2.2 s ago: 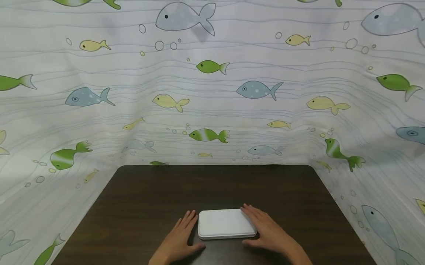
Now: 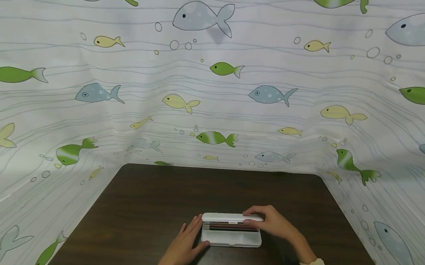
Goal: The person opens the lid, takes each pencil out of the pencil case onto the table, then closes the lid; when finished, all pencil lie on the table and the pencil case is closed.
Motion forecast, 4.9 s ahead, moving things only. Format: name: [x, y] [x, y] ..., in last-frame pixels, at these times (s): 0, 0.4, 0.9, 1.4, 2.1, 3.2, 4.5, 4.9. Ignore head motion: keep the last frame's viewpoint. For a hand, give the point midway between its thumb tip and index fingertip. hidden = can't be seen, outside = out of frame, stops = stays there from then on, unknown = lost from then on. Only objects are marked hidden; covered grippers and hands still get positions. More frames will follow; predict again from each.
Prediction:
white pencil case with hinged lid: [232, 229] [232, 224] [232, 218] stops
yellow pencil: [232, 226] [232, 226] [232, 226] [232, 226] [232, 226] [228, 223] [257, 216] [281, 218]
right hand: [242, 222] [242, 206] [239, 194] [244, 188] [248, 217] [239, 229] [266, 221] [293, 224]

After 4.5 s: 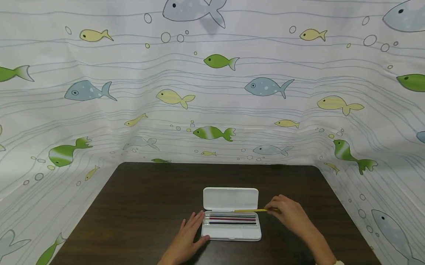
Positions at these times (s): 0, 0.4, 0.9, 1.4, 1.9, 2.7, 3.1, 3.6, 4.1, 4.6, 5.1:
yellow pencil: [256, 211] [280, 211] [296, 213] [295, 215] [292, 218] stops
right hand: [265, 214] [292, 216] [309, 217] [306, 220] [302, 223] [301, 224] [298, 215] [264, 213] [233, 221] stops

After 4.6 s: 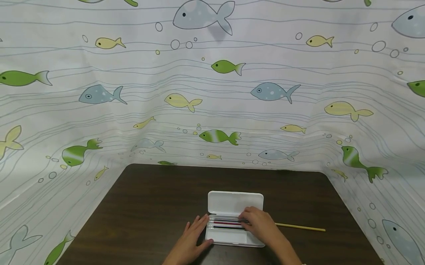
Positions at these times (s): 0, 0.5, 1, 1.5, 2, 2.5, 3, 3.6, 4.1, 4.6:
black and silver pencil: [229, 220] [230, 220] [230, 220] [232, 222] [245, 212] [277, 214] [293, 221] [299, 224] [297, 225] [296, 230]
right hand: [238, 226] [238, 227] [238, 226] [238, 226] [251, 218] [281, 218] [299, 226] [308, 230] [306, 231] [302, 237]

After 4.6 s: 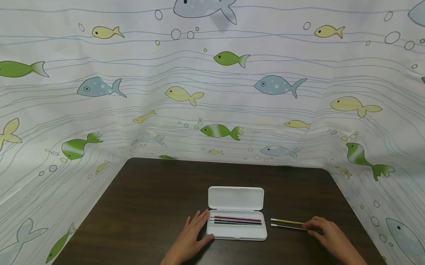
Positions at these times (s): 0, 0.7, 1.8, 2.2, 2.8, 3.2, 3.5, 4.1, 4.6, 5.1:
red pencil: [236, 219] [236, 219] [236, 219] [236, 219] [231, 221] [232, 221] [234, 215] [239, 215] [270, 216] [299, 221]
right hand: [303, 234] [303, 235] [240, 221] [241, 225] [241, 226] [241, 225] [245, 219] [249, 219] [280, 222] [312, 228]

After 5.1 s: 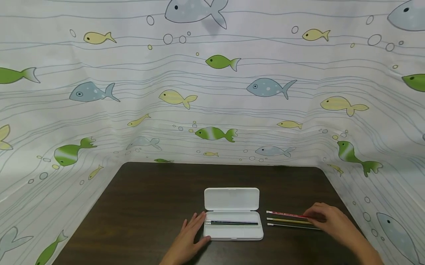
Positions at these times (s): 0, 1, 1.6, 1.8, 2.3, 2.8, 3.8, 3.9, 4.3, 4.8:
red pencil: [293, 216] [293, 231] [292, 230] stops
right hand: [305, 222] [306, 239] [305, 240] [304, 237] [280, 220] [240, 221] stops

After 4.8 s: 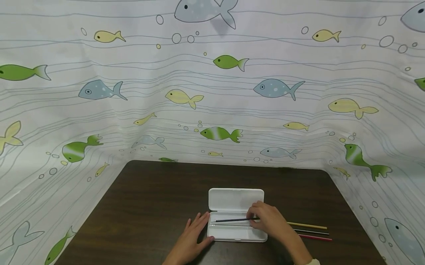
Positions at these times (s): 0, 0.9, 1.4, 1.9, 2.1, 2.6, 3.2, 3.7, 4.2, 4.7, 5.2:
dark green pencil: [237, 219] [281, 219] [304, 219] [300, 225] [299, 223] [298, 221] [302, 223] stops
right hand: [247, 223] [292, 226] [319, 231] [312, 233] [311, 233] [309, 232] [292, 218] [255, 214] [245, 217] [245, 226] [245, 226]

